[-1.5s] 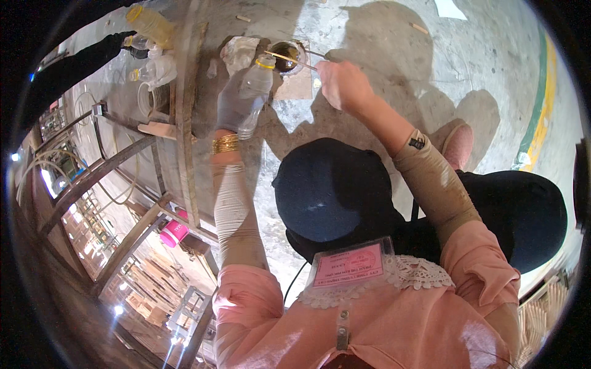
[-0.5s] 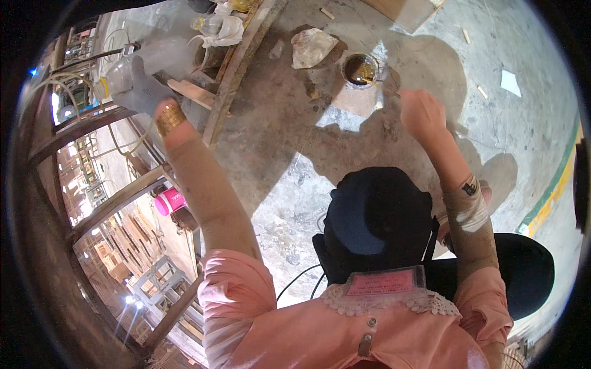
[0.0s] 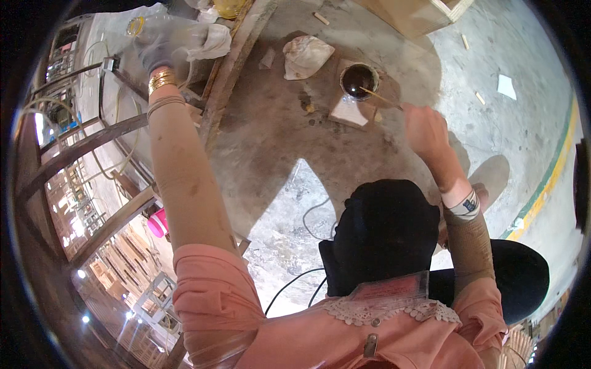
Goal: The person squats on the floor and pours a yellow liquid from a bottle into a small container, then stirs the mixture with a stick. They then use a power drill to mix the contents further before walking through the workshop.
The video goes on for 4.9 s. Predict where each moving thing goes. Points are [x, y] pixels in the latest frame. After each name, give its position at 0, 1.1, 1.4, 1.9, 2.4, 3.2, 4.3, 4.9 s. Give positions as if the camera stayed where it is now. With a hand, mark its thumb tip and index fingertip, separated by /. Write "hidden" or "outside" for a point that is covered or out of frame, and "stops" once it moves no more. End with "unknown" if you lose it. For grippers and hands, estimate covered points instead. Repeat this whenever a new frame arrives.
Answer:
clear plastic bottle with yellow neck ring: [171, 35] [214, 32] [214, 32] [214, 32] hidden hidden hidden hidden
white glue cup on a square board base: [358, 83] [358, 91] [366, 90] [477, 73] hidden hidden hidden hidden
thin stirring stick: [382, 99] [401, 118] [428, 94] [533, 105] hidden hidden hidden hidden
left hand: [170, 25]/[148, 26] [368, 126]/[331, 99] [359, 116]/[350, 113] [445, 111]/[442, 101] unknown
right hand: [411, 115]/[409, 114] [419, 137]/[415, 136] [442, 123]/[434, 117] [543, 139]/[537, 127] unknown

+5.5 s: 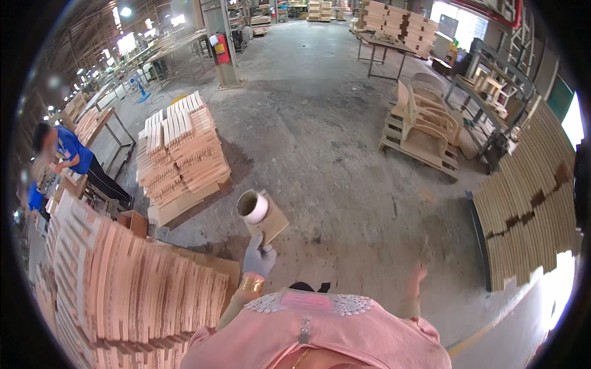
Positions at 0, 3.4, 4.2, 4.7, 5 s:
white glue cup on a square board base: [255, 209] [278, 14] [276, 12] [282, 11] [283, 9]
thin stirring stick: [423, 254] hidden [299, 17] hidden hidden
left hand: [261, 235]/[261, 236] [278, 16]/[278, 16] [277, 13]/[277, 14] [283, 12]/[283, 12] [283, 10]/[283, 10]
right hand: [421, 261]/[418, 259] [307, 30]/[308, 31] [299, 18]/[298, 19] [303, 22]/[303, 23] [300, 17]/[300, 18]

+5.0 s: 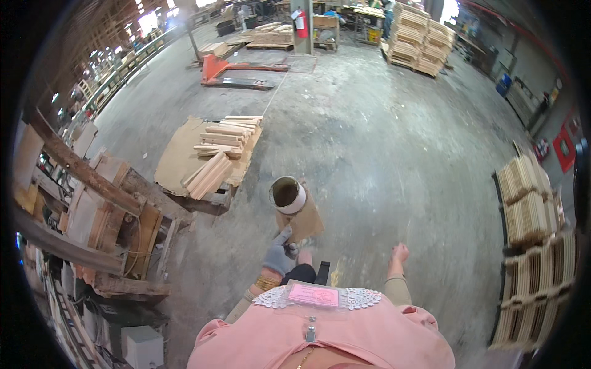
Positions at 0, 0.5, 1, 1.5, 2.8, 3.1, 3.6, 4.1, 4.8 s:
white glue cup on a square board base: [291, 197] [327, 88] [326, 53] [344, 39] [357, 21] [358, 18] [348, 17] [349, 15] [342, 13]
thin stirring stick: hidden hidden hidden hidden hidden [385, 41] [376, 36] [370, 33] [362, 30]
left hand: [287, 228]/[289, 229] [322, 102]/[323, 105] [327, 60]/[328, 62] [342, 44]/[342, 45] [356, 23]/[356, 24] [358, 21]/[359, 22] [350, 19]/[350, 19] [351, 16]/[351, 17] [345, 14]/[345, 15]
right hand: [399, 246]/[396, 246] [412, 195]/[410, 195] [391, 100]/[390, 101] [394, 86]/[393, 86] [389, 55]/[389, 56] [384, 42]/[384, 44] [375, 37]/[375, 38] [374, 34]/[374, 35] [363, 30]/[363, 31]

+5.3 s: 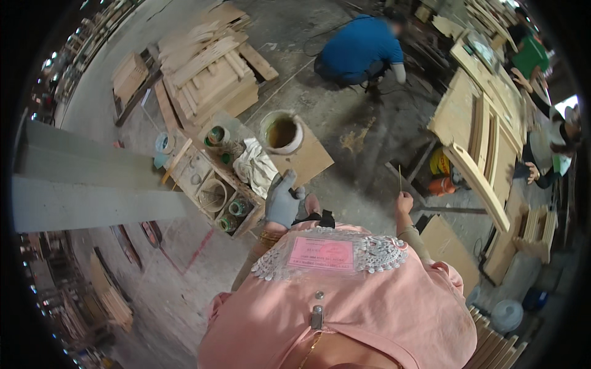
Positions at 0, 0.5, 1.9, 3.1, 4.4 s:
white glue cup on a square board base: [284, 136] [277, 107] [292, 110] [304, 116] [310, 118]
thin stirring stick: [400, 180] [401, 144] [386, 134] [394, 148] [394, 152]
left hand: [289, 172]/[293, 175] [277, 143]/[279, 139] [299, 135]/[299, 136] [306, 137]/[309, 140] [312, 139]/[315, 141]
right hand: [400, 191]/[400, 191] [399, 156]/[399, 158] [391, 144]/[391, 145] [395, 158]/[396, 159] [396, 163]/[396, 164]

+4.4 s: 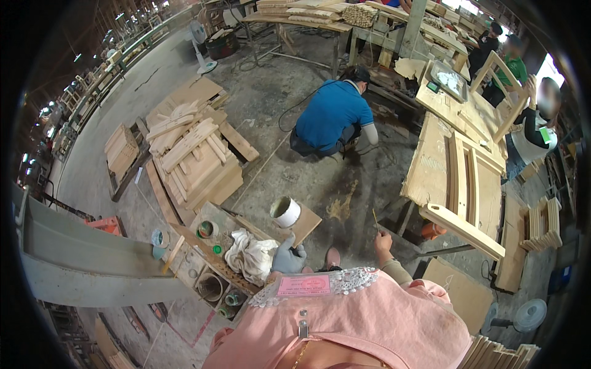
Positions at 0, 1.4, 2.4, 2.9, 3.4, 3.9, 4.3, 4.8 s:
white glue cup on a square board base: [286, 214] [297, 203] [324, 172] [322, 136] [319, 119] [354, 115] [365, 97] [346, 92]
thin stirring stick: [376, 221] [374, 215] [367, 187] [369, 174] [369, 170] [380, 165] [384, 149] [378, 133]
left hand: [290, 234]/[294, 235] [299, 228]/[300, 228] [319, 203]/[320, 201] [319, 167]/[320, 168] [311, 152]/[312, 155] [333, 141]/[334, 143] [346, 120]/[346, 122] [335, 111]/[334, 113]
right hand: [379, 232]/[379, 231] [376, 227]/[376, 227] [369, 200]/[368, 201] [372, 189]/[372, 191] [372, 185]/[371, 188] [376, 177]/[375, 180] [381, 162]/[380, 165] [378, 146]/[379, 150]

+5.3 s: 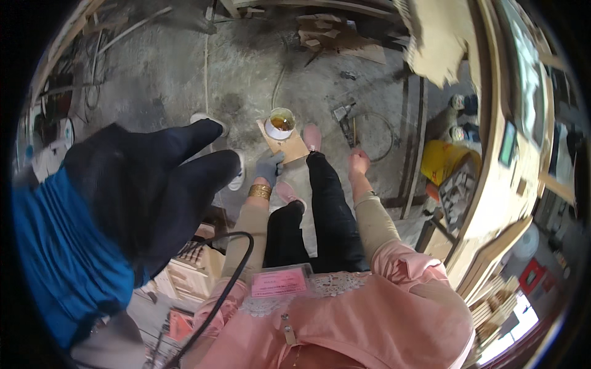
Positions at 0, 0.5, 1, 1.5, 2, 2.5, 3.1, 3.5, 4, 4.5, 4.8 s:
white glue cup on a square board base: [281, 126] [299, 100] stops
thin stirring stick: [355, 133] [349, 92] [350, 64] [341, 62] stops
metal mixing rod bit: [314, 57] [314, 57] [314, 57] [314, 57] [317, 58] [316, 65] [309, 70] [310, 80] [297, 96] [294, 91] [291, 91]
silver pneumatic drill: [344, 120] [344, 120] [344, 120] [344, 120] [342, 120] [350, 102] [345, 104] [344, 111] [327, 111] [320, 93] [319, 89]
left hand: [283, 153]/[281, 154] [299, 122]/[297, 123] [299, 118]/[296, 117] [301, 64]/[297, 62] [315, 65]/[311, 66] [323, 70]/[321, 72] [323, 75]/[323, 79] [324, 86]/[325, 90] [315, 101]/[318, 100] [263, 71]/[265, 71] [252, 71]/[255, 71]
right hand: [354, 149]/[352, 150] [349, 106]/[347, 108] [347, 74]/[350, 74] [348, 125]/[357, 114] [341, 129]/[353, 117] [339, 109]/[343, 106] [334, 113]/[336, 109] [334, 120]/[336, 117] [322, 119]/[326, 119] [315, 101]/[318, 101] [315, 101]/[318, 99]

